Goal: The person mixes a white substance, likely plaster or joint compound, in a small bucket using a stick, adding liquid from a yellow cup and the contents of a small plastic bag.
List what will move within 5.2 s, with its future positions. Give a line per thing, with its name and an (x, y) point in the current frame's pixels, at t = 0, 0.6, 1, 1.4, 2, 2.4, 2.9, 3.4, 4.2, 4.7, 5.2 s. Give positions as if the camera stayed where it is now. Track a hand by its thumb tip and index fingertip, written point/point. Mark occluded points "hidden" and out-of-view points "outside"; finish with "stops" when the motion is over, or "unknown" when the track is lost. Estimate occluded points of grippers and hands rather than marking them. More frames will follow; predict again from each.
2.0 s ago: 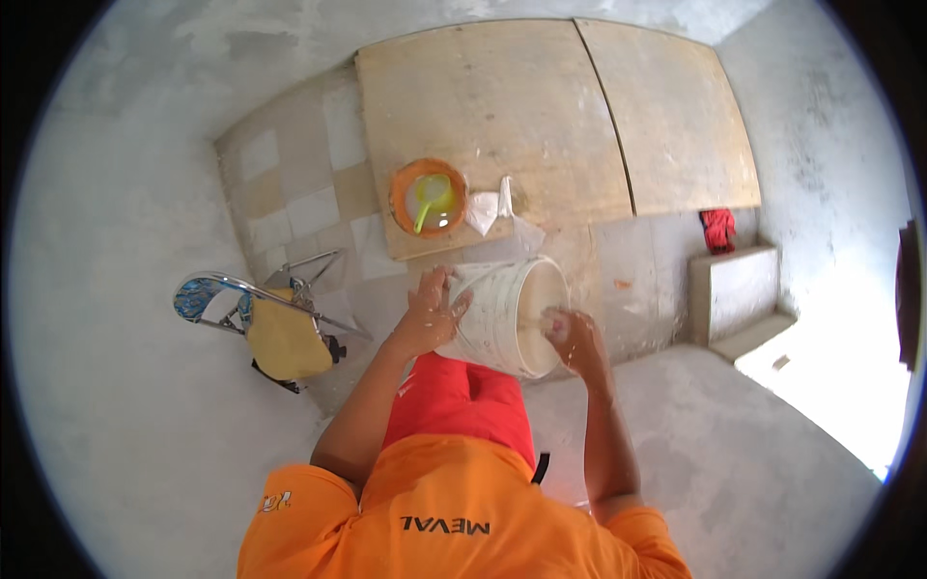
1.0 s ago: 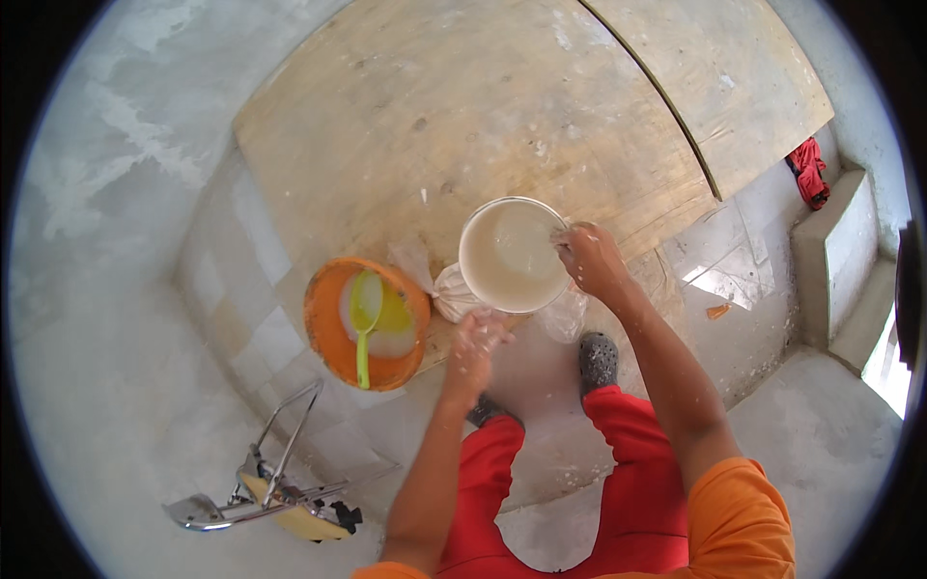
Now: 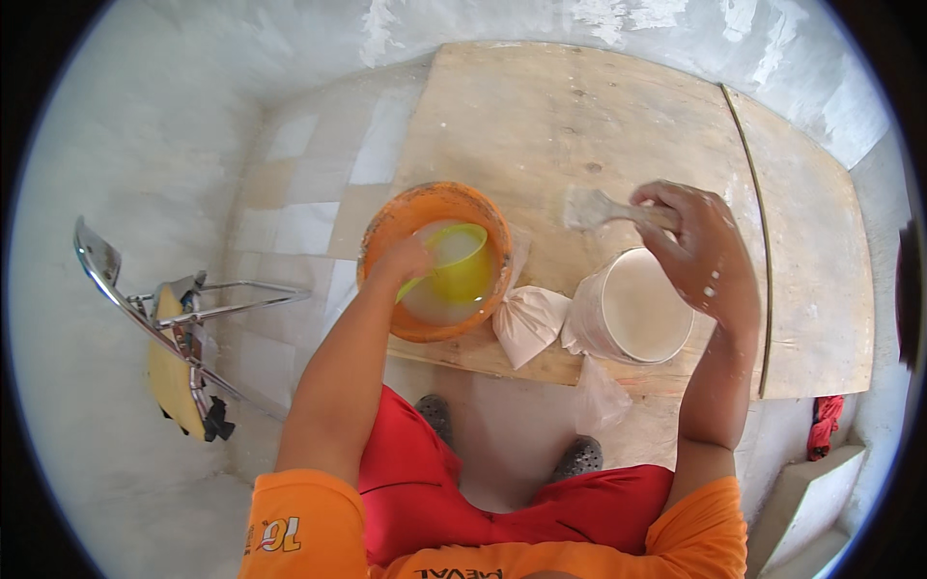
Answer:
lime green water scoop: (455, 262) (467, 216) (563, 211) (592, 237) (576, 229) (568, 240) (565, 238) (564, 237) (559, 235) (565, 239) (567, 236)
small paintbrush: (611, 211) (515, 212) (584, 226) (631, 238) (611, 226) (613, 235) (610, 245) (616, 240) (549, 227) (555, 230) (588, 239)
left hand: (441, 246)/(428, 247) (437, 218)/(417, 201) (536, 221)/(518, 199) (562, 241)/(543, 219) (545, 240)/(528, 226) (534, 241)/(513, 244) (532, 240)/(510, 239) (534, 241)/(516, 236) (529, 233)/(517, 231) stops
right hand: (650, 229)/(648, 208) (543, 225)/(537, 207) (580, 223)/(576, 217) (572, 243)/(570, 239) (547, 241)/(547, 239) (551, 256)/(553, 253) (548, 248)/(548, 247) (545, 238)/(544, 236) (543, 214)/(540, 206) (547, 222)/(542, 211) (554, 219)/(553, 214)

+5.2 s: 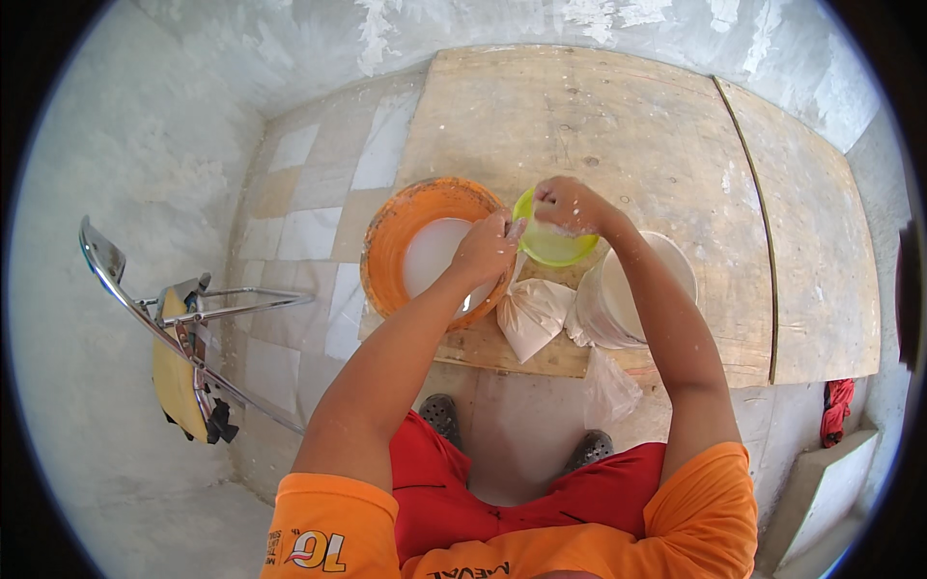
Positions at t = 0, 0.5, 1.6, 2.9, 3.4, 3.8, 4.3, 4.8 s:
lime green water scoop: (556, 229) (554, 225) (550, 223) (422, 251) (432, 272) (426, 263) stops
small paintbrush: (578, 232) (605, 239) (592, 206) (446, 232) (487, 229) (481, 240) (473, 254) (473, 241)
left hand: (523, 224)/(507, 234) (520, 221)/(503, 234) (516, 221)/(504, 231) (404, 246)/(384, 255) (429, 250)/(423, 231) (456, 243)/(460, 245) (463, 237)/(468, 242) (451, 238)/(446, 235)
right hand: (542, 213)/(541, 208) (528, 237)/(533, 235) (560, 247)/(556, 244) (483, 228)/(465, 216) (466, 261)/(463, 257) (481, 265)/(482, 262) (473, 254)/(486, 247) (475, 237)/(475, 226)

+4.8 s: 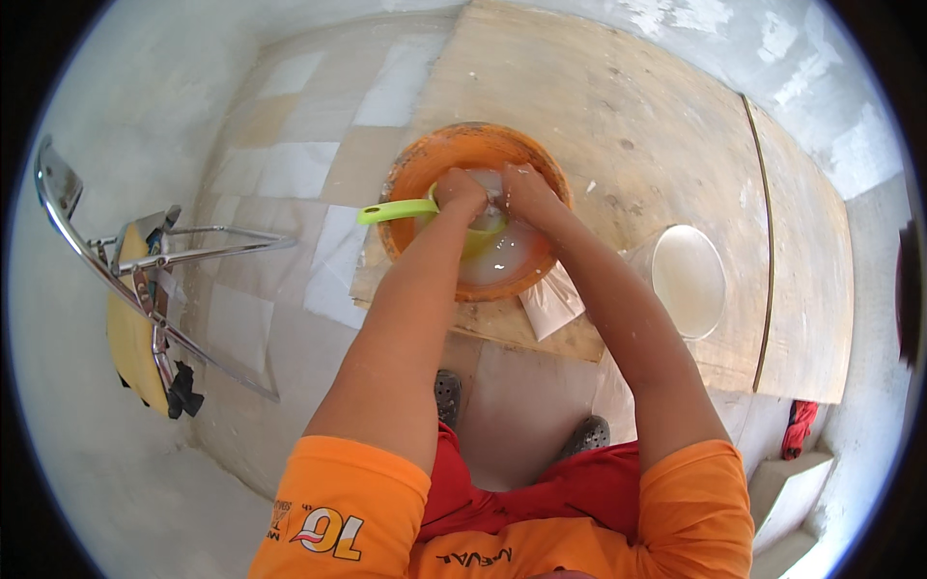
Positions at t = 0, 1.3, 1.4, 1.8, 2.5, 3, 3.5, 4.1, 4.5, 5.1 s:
small paintbrush: (497, 201) (494, 186) (505, 181) hidden hidden hidden hidden hidden hidden hidden
plastic bag of white powder: (552, 303) (552, 303) (552, 303) (552, 303) (545, 307) (653, 274) (619, 188) (649, 230) (610, 302) (613, 291)
left hand: (470, 193)/(464, 189) (474, 196)/(465, 185) (491, 179)/(478, 171) (578, 161)/(577, 155) (568, 184)/(568, 182) (644, 193)/(641, 187) (600, 149)/(631, 164) (624, 222)/(592, 201) (635, 230)/(589, 236) (659, 241)/(604, 248)
right hand: (500, 197)/(501, 185) (514, 222)/(511, 214) (529, 216)/(531, 213) (563, 313)/(574, 276) (544, 306)/(550, 289) (694, 259)/(674, 240) (660, 177)/(666, 148) (648, 202)/(607, 185) (623, 242)/(576, 219) (618, 289)/(589, 239)

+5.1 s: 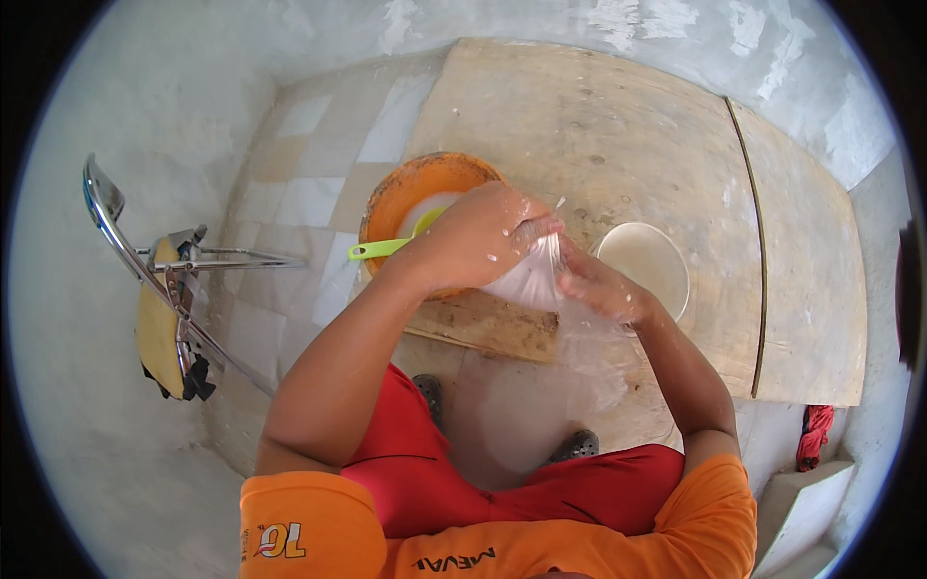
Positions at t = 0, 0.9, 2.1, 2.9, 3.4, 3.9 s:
lime green water scoop: (424, 227) (424, 227) (437, 232) (432, 193) (451, 191) (633, 206)
small paintbrush: hidden hidden hidden (455, 208) (496, 181) (676, 275)
plastic bag of white powder: (530, 275) (544, 317) (520, 316) (528, 301) stops
left hand: (565, 224)/(524, 239) (529, 262)/(510, 271) (411, 246)/(396, 223) (387, 217)/(370, 205) (403, 211)/(385, 202) (571, 227)/(561, 207)
right hand: (545, 276)/(531, 239) (523, 269)/(523, 294) (513, 279)/(516, 294) (490, 224)/(489, 198) (536, 190)/(528, 171) (707, 268)/(706, 268)

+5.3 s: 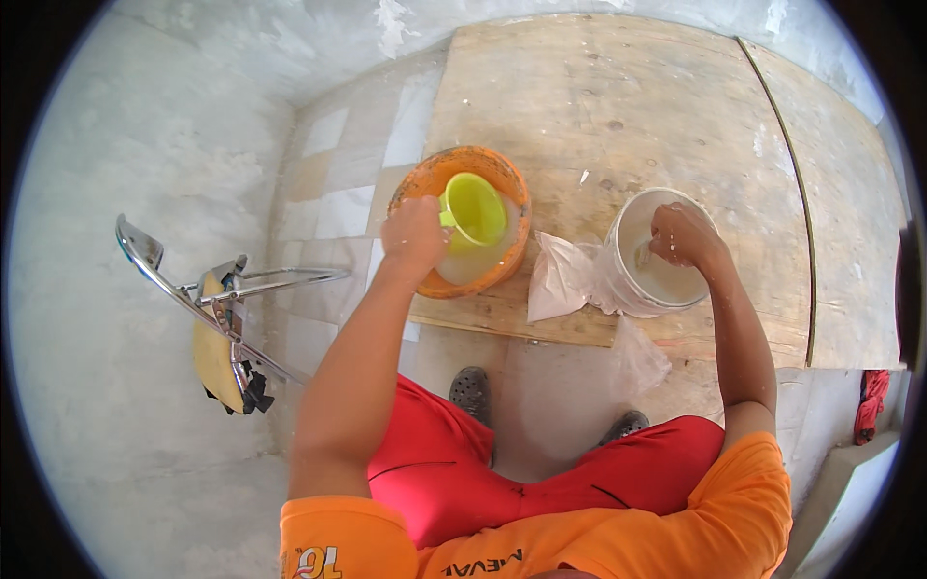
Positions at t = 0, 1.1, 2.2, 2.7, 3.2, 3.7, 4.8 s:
white plastic bucket: (655, 253) (657, 236) (668, 231) (666, 231) (661, 229) (655, 223) (681, 226)
lime green water scoop: (472, 213) (455, 222) stops
small paintbrush: (646, 252) (671, 200) hidden hidden (682, 208) (671, 261) hidden
left hand: (447, 227)/(435, 209) (631, 188)/(632, 173) (649, 186)/(649, 165) (652, 183)/(651, 164) (652, 178)/(654, 163) (645, 173)/(646, 158) (673, 170)/(683, 154)
right hand: (668, 244)/(671, 239) (673, 232)/(674, 225) (641, 218)/(644, 215) (644, 243)/(645, 240) (663, 246)/(663, 238) (688, 259)/(686, 249) (665, 248)/(668, 247)

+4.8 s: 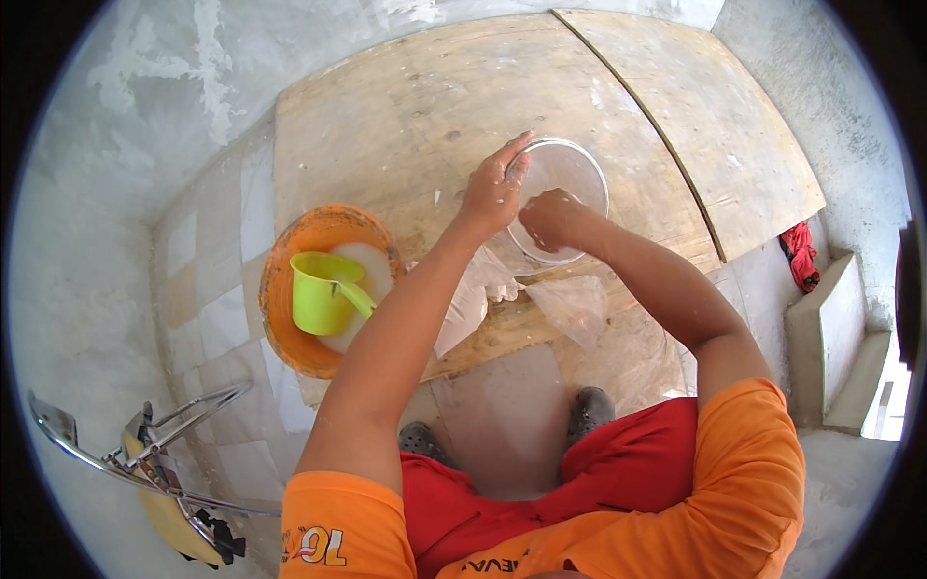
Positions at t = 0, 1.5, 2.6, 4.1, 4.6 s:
white plastic bucket: (552, 203) (521, 190) (556, 175) (546, 208) (559, 181)
small paintbrush: hidden (546, 189) (567, 161) (549, 229) (559, 165)
left hand: (525, 153)/(529, 135) (510, 140)/(517, 123) (535, 163)/(523, 128) (538, 158)/(530, 145) (539, 146)/(527, 129)
right hand: (542, 231)/(544, 229) (566, 197)/(559, 186) (576, 174)/(574, 163) (554, 237)/(551, 238) (580, 190)/(573, 176)

